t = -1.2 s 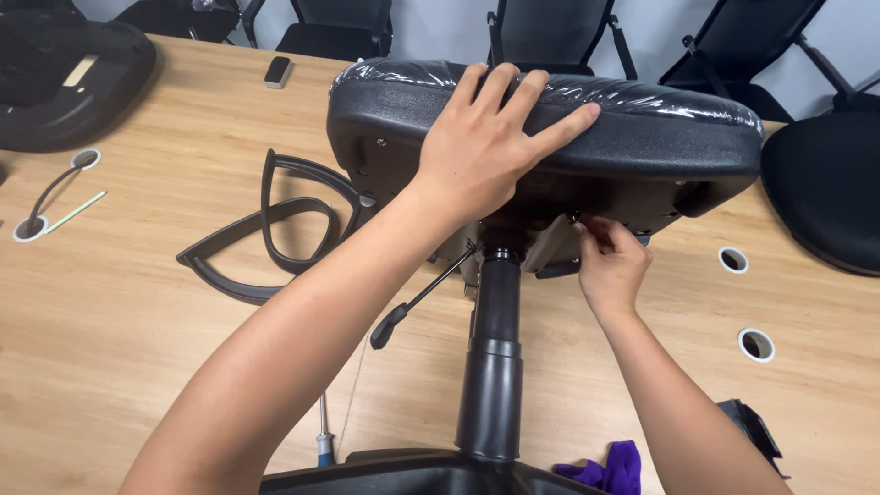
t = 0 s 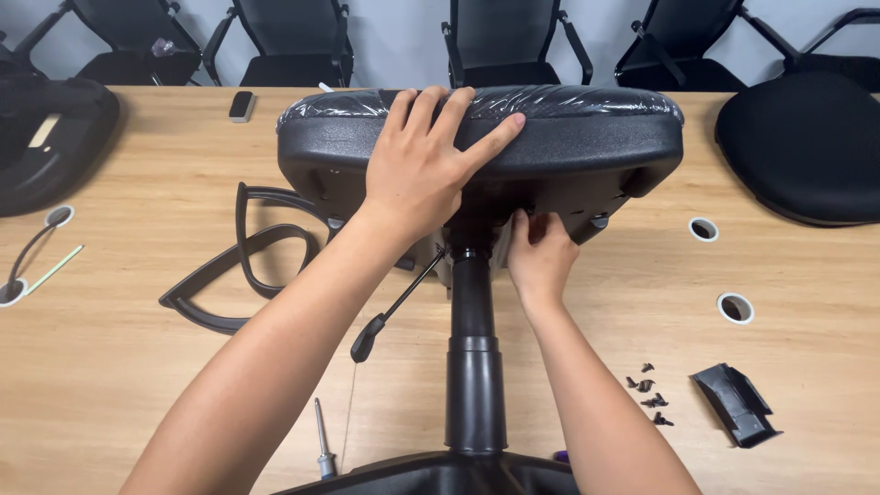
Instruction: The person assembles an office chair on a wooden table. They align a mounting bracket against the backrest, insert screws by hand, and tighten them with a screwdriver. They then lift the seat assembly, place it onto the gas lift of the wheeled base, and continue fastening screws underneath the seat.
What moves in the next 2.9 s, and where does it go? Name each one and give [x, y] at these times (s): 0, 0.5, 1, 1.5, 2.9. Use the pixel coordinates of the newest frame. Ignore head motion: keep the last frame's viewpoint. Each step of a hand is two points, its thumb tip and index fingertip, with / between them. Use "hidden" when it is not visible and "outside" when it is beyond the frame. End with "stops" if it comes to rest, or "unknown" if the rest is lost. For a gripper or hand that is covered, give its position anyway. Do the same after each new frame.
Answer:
left hand: [450, 150]/[523, 115] [444, 166]/[513, 123] [429, 167]/[501, 121] [426, 164]/[498, 116] [409, 161]/[472, 117]
right hand: [527, 208]/[528, 224] [522, 203]/[514, 220] [507, 210]/[518, 213] [514, 202]/[508, 221] [505, 212]/[505, 223]

